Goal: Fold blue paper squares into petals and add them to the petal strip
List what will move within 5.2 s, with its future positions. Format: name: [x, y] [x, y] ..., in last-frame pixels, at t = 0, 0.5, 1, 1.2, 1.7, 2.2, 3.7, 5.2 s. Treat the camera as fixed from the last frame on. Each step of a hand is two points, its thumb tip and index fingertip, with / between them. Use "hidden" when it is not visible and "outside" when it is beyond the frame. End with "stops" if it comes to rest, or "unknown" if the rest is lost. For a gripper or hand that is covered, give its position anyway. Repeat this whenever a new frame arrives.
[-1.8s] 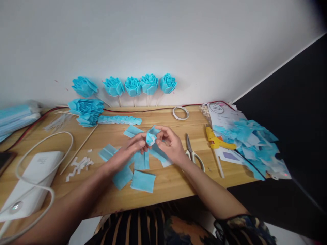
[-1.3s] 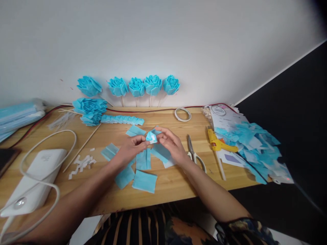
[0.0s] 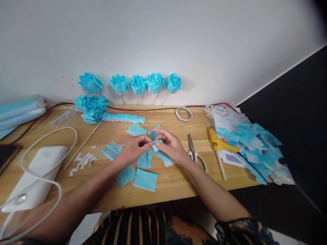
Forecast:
folded blue paper petal: [156, 145] [156, 144] [156, 145] [156, 145] [156, 144] [154, 138] [154, 136] [154, 127]
left hand: [153, 144]/[150, 147] [154, 145]/[151, 149] [154, 145]/[151, 150] [154, 145]/[150, 150] [154, 144]/[150, 148] [152, 139]/[149, 143] [154, 140]/[150, 144] [143, 131]/[144, 140]
right hand: [155, 143]/[152, 131] [156, 142]/[153, 131] [156, 142]/[153, 132] [156, 142]/[153, 132] [160, 136]/[155, 130] [157, 141]/[154, 128] [156, 142]/[154, 128] [158, 132]/[157, 135]

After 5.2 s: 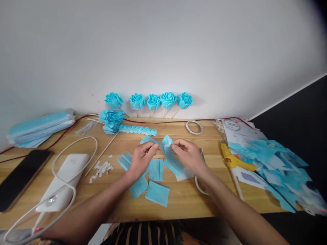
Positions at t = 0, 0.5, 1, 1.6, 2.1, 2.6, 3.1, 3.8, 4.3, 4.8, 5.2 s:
folded blue paper petal: [167, 142] [159, 144] [161, 145] [161, 145] [160, 145] [157, 148] [157, 150] [158, 152] [158, 152] [158, 152] [164, 149]
left hand: [158, 145]/[158, 153] [160, 150]/[161, 152] [159, 149]/[160, 149] [158, 149]/[159, 149] [158, 148]/[158, 150] [159, 148]/[156, 150] [160, 150]/[157, 152] [159, 150]/[158, 153] [161, 150]/[158, 153] [162, 151]/[160, 152] [159, 144]/[163, 148]
right hand: [172, 146]/[170, 149] [163, 149]/[162, 152] [164, 151]/[162, 153] [164, 151]/[162, 153] [163, 151]/[162, 153] [161, 152]/[160, 154] [161, 152]/[162, 155] [161, 154]/[162, 157] [163, 151]/[163, 156] [163, 152]/[164, 154] [167, 148]/[169, 150]

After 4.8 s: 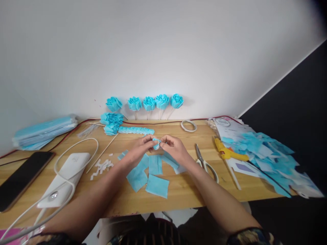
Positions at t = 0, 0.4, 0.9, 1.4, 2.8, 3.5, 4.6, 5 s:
left hand: [159, 142]/[158, 144] [156, 135]/[160, 140] [156, 141]/[153, 145] [155, 144]/[153, 147] [156, 144]/[151, 149] [156, 142]/[153, 149] [155, 145]/[152, 151] [155, 145]/[153, 150]

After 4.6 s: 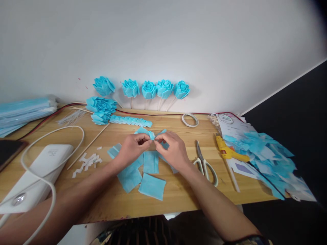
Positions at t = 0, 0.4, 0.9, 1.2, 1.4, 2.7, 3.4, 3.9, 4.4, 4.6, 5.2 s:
folded blue paper petal: [152, 136] [151, 136] [151, 137] [151, 137] [151, 137] [154, 136] [152, 144] [150, 138] [155, 138] stops
left hand: [152, 142]/[149, 147] [152, 141]/[150, 147] [152, 141]/[149, 146] [152, 141]/[149, 147] [152, 141]/[149, 147] [154, 139]/[150, 143] [154, 138]/[153, 140] [150, 134]/[149, 137] [154, 139]/[154, 141] stops
right hand: [157, 142]/[156, 142] [156, 141]/[155, 144] [158, 140]/[155, 144] [156, 141]/[154, 144] [157, 141]/[155, 144] [158, 141]/[154, 127] [157, 145]/[155, 123] [158, 141]/[158, 146] stops

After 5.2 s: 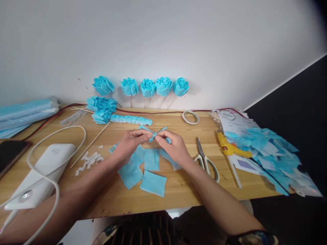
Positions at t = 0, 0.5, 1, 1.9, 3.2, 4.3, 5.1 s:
right hand: [157, 137]/[156, 142] [157, 139]/[157, 142] [158, 139]/[156, 142] [156, 139]/[155, 141] [157, 138]/[153, 140] [157, 139]/[155, 125] [160, 134]/[159, 123]

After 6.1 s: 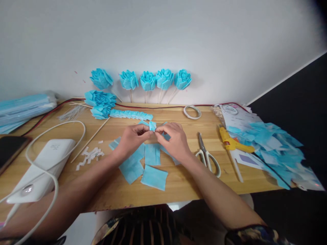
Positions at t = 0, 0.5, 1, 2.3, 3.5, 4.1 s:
right hand: [157, 133]/[156, 135] [163, 127]/[163, 124] [160, 131]/[159, 118] [158, 134]/[154, 121] [158, 132]/[157, 118] [159, 133]/[157, 118]

